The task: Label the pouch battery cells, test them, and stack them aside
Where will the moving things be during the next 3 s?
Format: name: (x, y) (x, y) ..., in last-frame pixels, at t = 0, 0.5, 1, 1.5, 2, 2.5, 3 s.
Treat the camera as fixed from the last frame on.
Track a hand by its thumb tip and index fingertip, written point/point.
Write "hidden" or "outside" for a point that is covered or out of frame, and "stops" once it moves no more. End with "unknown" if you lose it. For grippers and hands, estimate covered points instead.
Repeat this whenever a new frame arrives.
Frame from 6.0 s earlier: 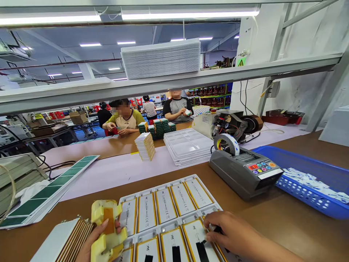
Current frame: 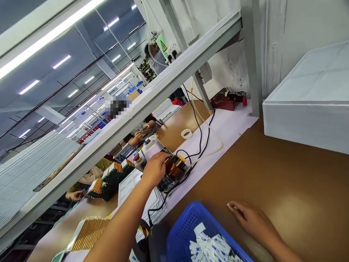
left hand: (163, 160)/(171, 156) (180, 161)/(182, 161) (169, 151)/(172, 152) (201, 197)/(204, 190) (185, 175)/(184, 175) (182, 180)/(183, 159) (186, 174)/(176, 153)

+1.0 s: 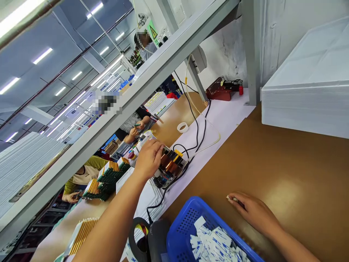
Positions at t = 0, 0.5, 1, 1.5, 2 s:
left hand: (163, 147)/(167, 147) (200, 194)/(202, 185) (182, 171)/(181, 170) (179, 176)/(179, 154) (184, 170)/(171, 148)

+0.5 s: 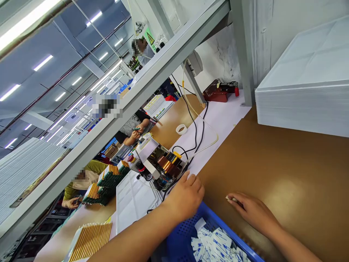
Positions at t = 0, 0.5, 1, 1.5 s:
left hand: (199, 195)/(201, 187) (181, 173)/(181, 173) (179, 178)/(178, 157) (183, 172)/(170, 151)

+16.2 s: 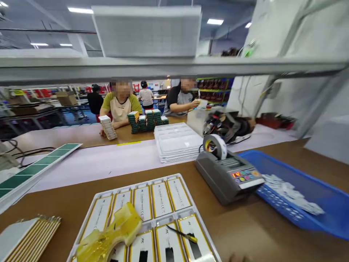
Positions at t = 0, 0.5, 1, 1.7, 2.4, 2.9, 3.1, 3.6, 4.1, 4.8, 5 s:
yellow plastic battery jig: (112, 234) (112, 234) (112, 234) (112, 234) (112, 234) (115, 222) (92, 229) (110, 216) (109, 218) (103, 236) (99, 236)
black tweezers with yellow band: (183, 234) (183, 234) (183, 234) (183, 234) (193, 189) (189, 204) (191, 207) (211, 237) hidden hidden hidden
white pouch cell with black tape: (194, 240) (194, 240) (194, 240) (194, 240) (194, 240) (194, 240) (194, 240) (194, 240) (194, 240) (114, 218) (93, 227)

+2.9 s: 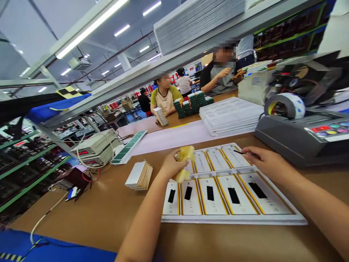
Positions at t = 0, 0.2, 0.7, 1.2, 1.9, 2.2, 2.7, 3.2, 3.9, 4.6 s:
yellow plastic battery jig: (184, 162) (172, 163) (179, 162) (179, 163) (178, 169) (177, 169) (178, 168) (178, 169) (174, 170) (168, 169)
black tweezers with yellow band: (245, 154) (247, 156) (272, 177) hidden hidden hidden hidden hidden (192, 156) (240, 159)
white pouch cell with black tape: (258, 191) (258, 191) (258, 191) (258, 191) (183, 159) (172, 161) (174, 161) (173, 162) hidden hidden
plain white pouch cell with yellow edges: (235, 156) (235, 156) (235, 156) (235, 156) (235, 156) (235, 156) (235, 156) (207, 158) (169, 162) (169, 161)
left hand: (187, 164)/(184, 155) (169, 156)/(177, 156) (177, 158)/(181, 156) (177, 159)/(181, 157) (167, 155)/(181, 155) (161, 155)/(175, 152) (162, 154)/(178, 152) (163, 155)/(177, 154) (155, 158)/(170, 152) (169, 161)/(170, 154)
right hand: (244, 155)/(240, 154) (242, 156)/(240, 156) (274, 172)/(276, 176) (265, 172)/(274, 181) (184, 157)/(186, 160) (197, 150)/(203, 154) (242, 149)/(242, 150) unknown

